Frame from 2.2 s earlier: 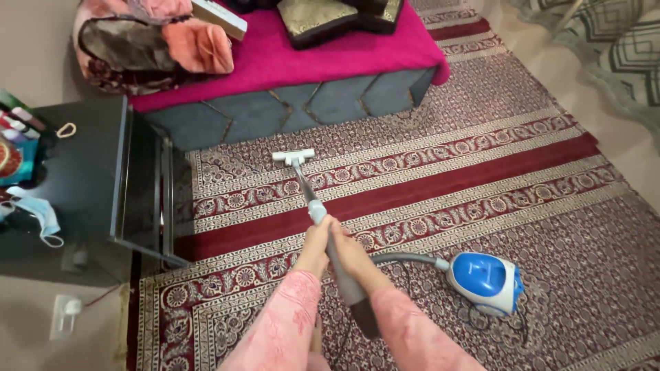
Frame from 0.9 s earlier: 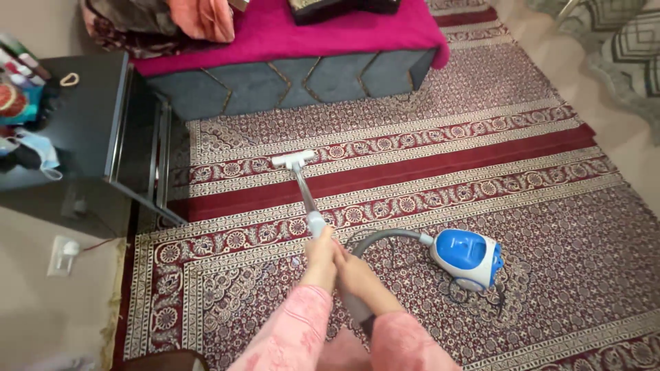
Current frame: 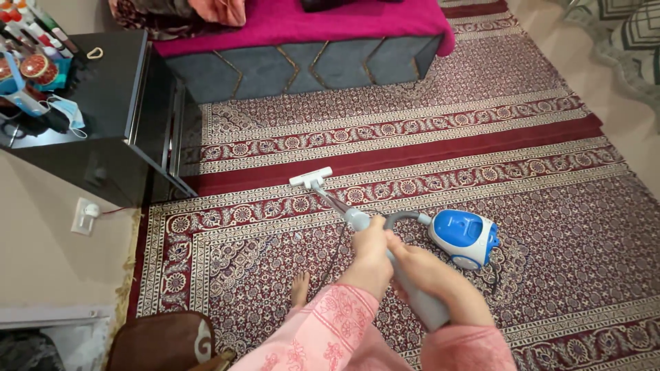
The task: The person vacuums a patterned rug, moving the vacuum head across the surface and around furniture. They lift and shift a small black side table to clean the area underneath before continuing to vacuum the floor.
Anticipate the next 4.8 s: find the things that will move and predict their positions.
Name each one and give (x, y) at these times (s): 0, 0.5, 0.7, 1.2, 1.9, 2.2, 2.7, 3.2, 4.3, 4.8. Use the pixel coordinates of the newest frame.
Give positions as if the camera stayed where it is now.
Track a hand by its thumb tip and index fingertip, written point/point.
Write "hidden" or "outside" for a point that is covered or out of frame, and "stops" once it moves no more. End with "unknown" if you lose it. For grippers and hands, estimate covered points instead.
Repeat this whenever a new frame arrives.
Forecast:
vacuum cleaner wand with white floor head: (355, 217) (351, 186) (336, 157) (320, 134) (331, 172) (341, 192) (355, 220) (360, 223) (346, 211) (335, 184)
left hand: (382, 217)/(383, 225) (383, 201)/(380, 204) (355, 173)/(355, 177) (332, 149)/(331, 153) (344, 192)/(344, 192) (362, 210)/(360, 213) (382, 235)/(381, 239) (392, 240)/(390, 244) (366, 220)/(367, 225) (359, 196)/(358, 200)
right hand: (390, 234)/(394, 278) (377, 213)/(379, 222) (349, 188)/(356, 188) (321, 150)/(330, 156) (338, 196)/(343, 208) (357, 218)/(358, 232) (378, 250)/(388, 264) (387, 255)/(395, 264) (366, 232)/(380, 249) (356, 211)/(366, 220)

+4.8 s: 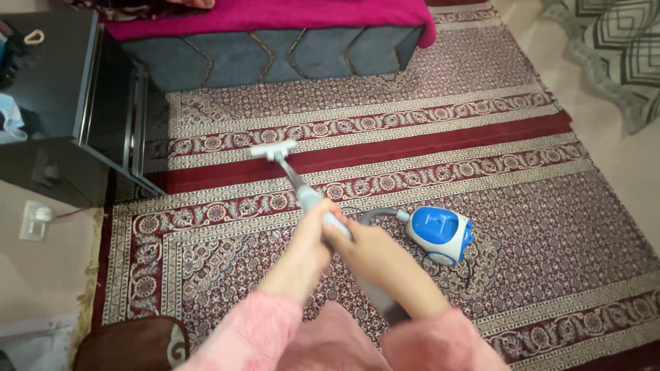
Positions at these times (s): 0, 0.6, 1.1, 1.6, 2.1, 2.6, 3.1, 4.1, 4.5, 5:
vacuum cleaner wand with white floor head: (307, 196) (309, 214) (308, 208) (341, 243) (342, 172) (328, 86) (325, 90) (363, 183) (373, 212) (377, 179)
left hand: (335, 206)/(334, 209) (323, 221)/(324, 224) (297, 194)/(313, 207) (336, 219)/(340, 226) (346, 160)/(346, 167) (270, 123)/(282, 134) (271, 139)/(282, 143) (332, 181)/(338, 197) (366, 188)/(367, 201) (377, 173)/(378, 177)
right hand: (329, 228)/(342, 232) (322, 239)/(319, 250) (314, 229)/(313, 241) (361, 277)/(361, 289) (359, 219)/(365, 209) (328, 111)/(333, 111) (328, 101)/(328, 116) (376, 198)/(376, 217) (398, 231)/(403, 253) (402, 193)/(396, 205)

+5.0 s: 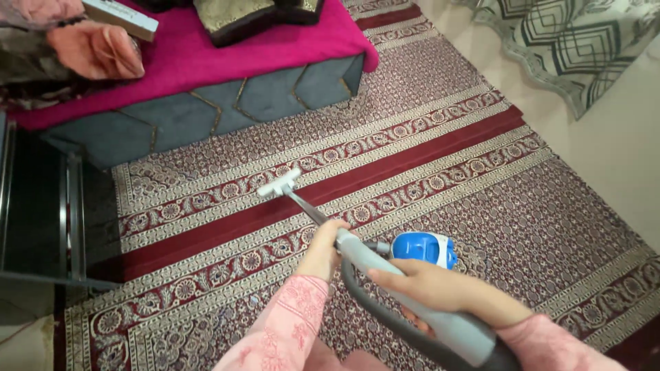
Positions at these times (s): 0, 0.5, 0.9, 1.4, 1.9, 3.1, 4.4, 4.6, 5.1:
vacuum cleaner wand with white floor head: (345, 240) (281, 167) (281, 162) (299, 179) (331, 230) (406, 266) (327, 170) (335, 176) (369, 219)
left hand: (346, 223)/(348, 226) (280, 160)/(284, 166) (288, 164)/(288, 165) (306, 181)/(304, 183) (334, 227)/(334, 230) (408, 247)/(405, 249) (335, 173)/(333, 177) (342, 179)/(337, 183) (377, 217)/(371, 218)
right hand: (371, 274)/(368, 281) (276, 173)/(283, 186) (275, 166)/(284, 180) (298, 182)/(304, 199) (337, 246)/(346, 271) (427, 292)/(443, 316) (331, 187)/(343, 191) (337, 191)/(344, 206) (383, 246)/(388, 260)

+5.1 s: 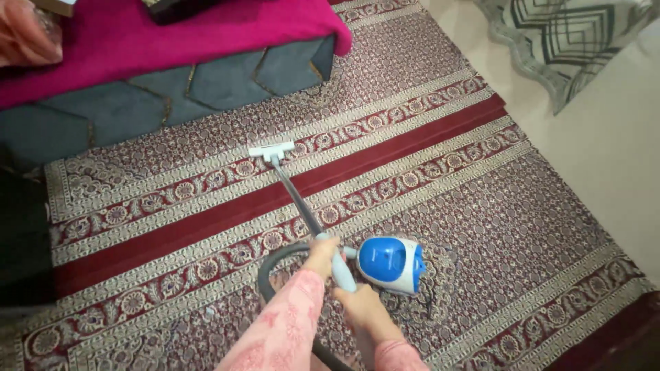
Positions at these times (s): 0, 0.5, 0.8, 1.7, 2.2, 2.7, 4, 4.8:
vacuum cleaner wand with white floor head: (325, 242) (364, 279) (381, 287) (329, 270) (354, 283) (344, 282) (354, 290) (365, 257)
left hand: (337, 235)/(331, 234) (369, 252)/(366, 252) (382, 254)/(381, 255) (330, 245)/(330, 249) (344, 246)/(346, 251) (347, 245)/(343, 248) (343, 249)/(348, 255) (364, 232)/(363, 235)
right hand: (335, 287)/(341, 301) (384, 342)/(395, 345) (404, 362)/(415, 360) (340, 326)/(344, 327) (372, 349)/(378, 338) outside/(369, 339) (388, 366)/(405, 335) (388, 307)/(402, 307)

